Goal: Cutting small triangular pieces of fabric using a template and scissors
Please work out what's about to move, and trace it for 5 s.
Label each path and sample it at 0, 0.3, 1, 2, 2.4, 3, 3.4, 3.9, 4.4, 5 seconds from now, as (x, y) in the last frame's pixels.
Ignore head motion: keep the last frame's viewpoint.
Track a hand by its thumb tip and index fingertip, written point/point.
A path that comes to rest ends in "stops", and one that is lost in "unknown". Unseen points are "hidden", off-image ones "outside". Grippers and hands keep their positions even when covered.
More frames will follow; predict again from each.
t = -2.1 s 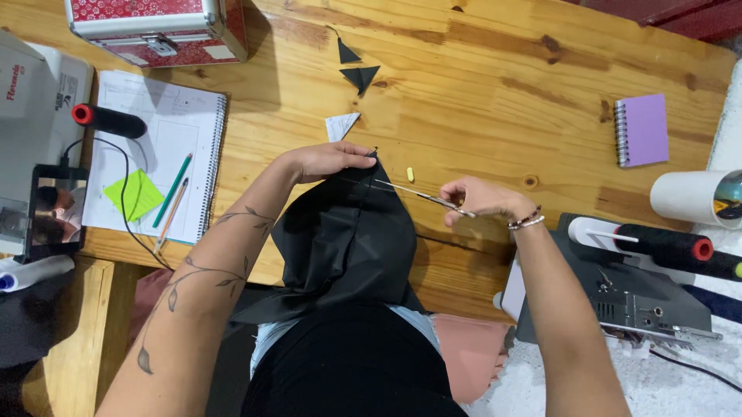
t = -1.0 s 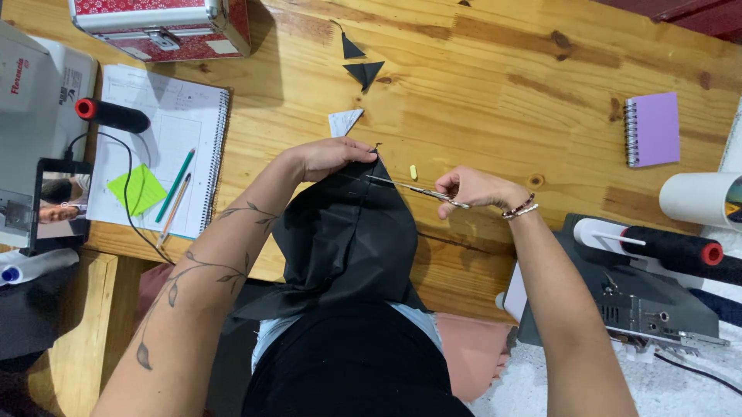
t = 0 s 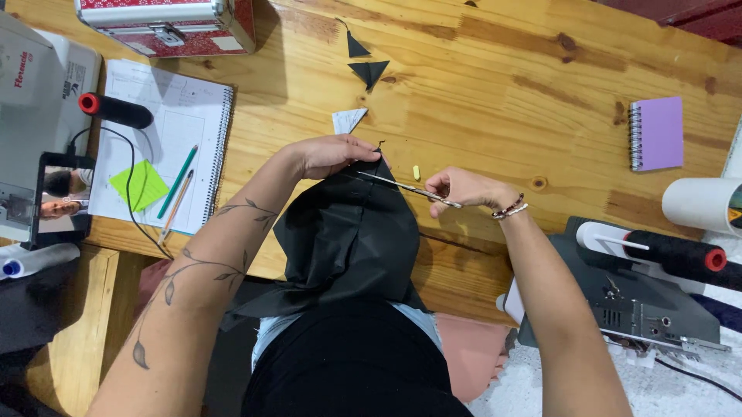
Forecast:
metal scissors: (415, 190) (415, 190) (407, 190) (406, 191) (451, 154) stops
large black fabric: (348, 235) (348, 236) (348, 236) (348, 238) (347, 238) (349, 238) (344, 255) (320, 265) (316, 284) (337, 312)
small black fabric triangle: hidden hidden hidden hidden (352, 116) (351, 96) stops
left hand: (380, 159)/(390, 161) (380, 160)/(390, 161) (383, 162)/(392, 167) (381, 159)/(387, 167) (352, 107)/(351, 108) (348, 199)/(346, 169) (327, 237)/(325, 223) (284, 246)/(252, 203) (258, 331)/(252, 308) (294, 361)/(294, 323)
right hand: (424, 217)/(438, 202) (425, 217)/(441, 202) (417, 220)/(433, 203) (412, 219)/(434, 203) (446, 176)/(464, 181) (456, 187)/(464, 176) (402, 170)/(414, 162) (325, 225)/(326, 213) (325, 279)/(333, 270) outside

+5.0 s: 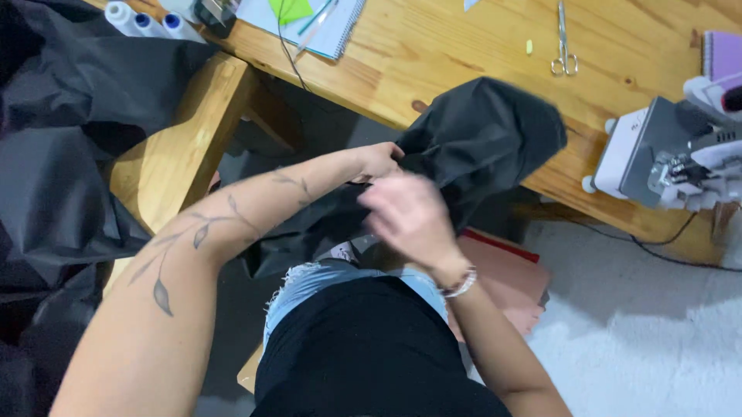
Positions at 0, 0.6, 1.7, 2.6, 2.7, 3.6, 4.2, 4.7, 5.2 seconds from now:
large black fabric: (435, 168) (431, 195) (346, 198) (449, 128) (475, 97) (472, 62) (473, 71) (485, 50) (478, 41)
left hand: (407, 180)/(403, 159) (363, 199)/(401, 184) (357, 159)/(359, 151) (439, 94)/(432, 104) (459, 63)/(455, 68) (466, 41)/(453, 43) (471, 71)/(478, 56) (487, 74)/(489, 36) (485, 75)/(476, 54)
right hand: (372, 212)/(364, 196) (453, 201)/(460, 201) (401, 179)/(406, 168) (539, 131)/(540, 140) (540, 106)/(547, 105) (489, 58)/(488, 70) (488, 57)/(495, 71) (498, 13)/(494, 8) (472, 17)/outside

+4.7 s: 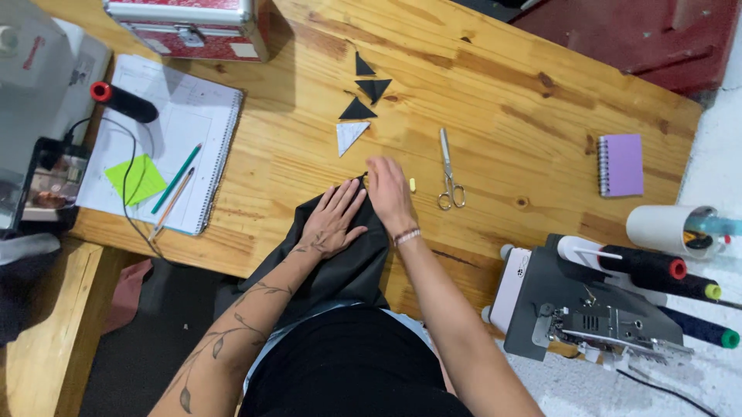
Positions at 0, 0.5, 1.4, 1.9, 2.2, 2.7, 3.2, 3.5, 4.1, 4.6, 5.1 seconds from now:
large black fabric: (336, 257) (320, 254) stops
white triangular paper template: (349, 136) (351, 148) (351, 181) (350, 183) (352, 179) (347, 183) (349, 182) (352, 182) stops
left hand: (369, 228)/(366, 190) (364, 234)/(357, 204) (363, 235)/(360, 202) (363, 232)/(353, 197) (346, 197)/(359, 190) (342, 177)/(351, 175) (343, 177)/(355, 177) (346, 176)/(361, 181) (348, 174)/(359, 178) (346, 171)/(351, 177) (346, 173)/(349, 178)
right hand: (370, 169)/(367, 161) (356, 150)/(355, 133) (354, 187)/(364, 178) (354, 189)/(358, 178) (361, 186)/(360, 177) (355, 188)/(356, 177) (356, 187)/(358, 176) (358, 187)/(361, 173) (370, 205)/(367, 197) stops

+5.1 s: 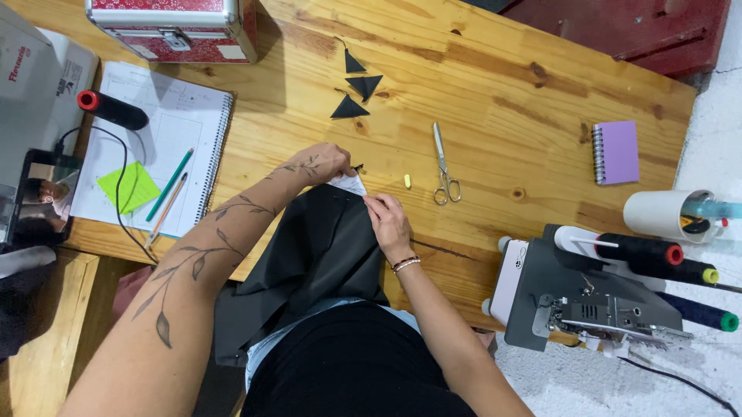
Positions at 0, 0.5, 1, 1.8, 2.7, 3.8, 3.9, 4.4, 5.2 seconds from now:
small yellow chalk: (407, 181) (407, 181) (407, 181) (348, 193) (323, 184) (342, 191) (340, 190) (325, 182) (347, 192)
right hand: (368, 204)/(363, 196) (369, 204)/(363, 196) (394, 186)/(409, 174) (346, 196)/(346, 192) (325, 185)/(323, 182) (343, 196)/(342, 189) (341, 196)/(340, 189) (328, 188)/(329, 186) (349, 197)/(348, 193)

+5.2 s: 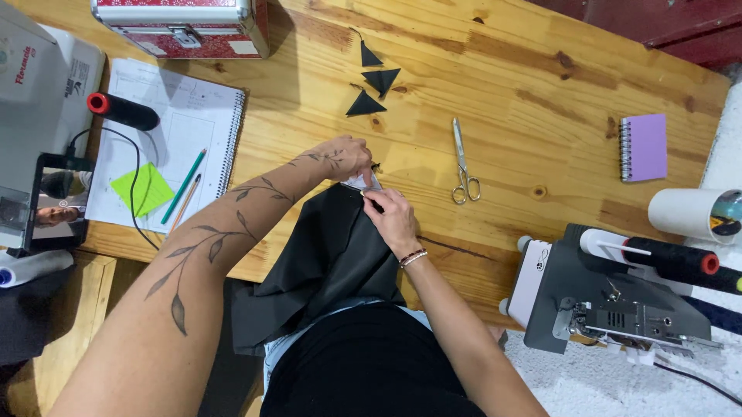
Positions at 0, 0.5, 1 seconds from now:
small yellow chalk: (363, 193) (374, 197) (415, 193)
right hand: (366, 198)/(365, 194) (376, 202)/(375, 198) (414, 201)/(416, 193)

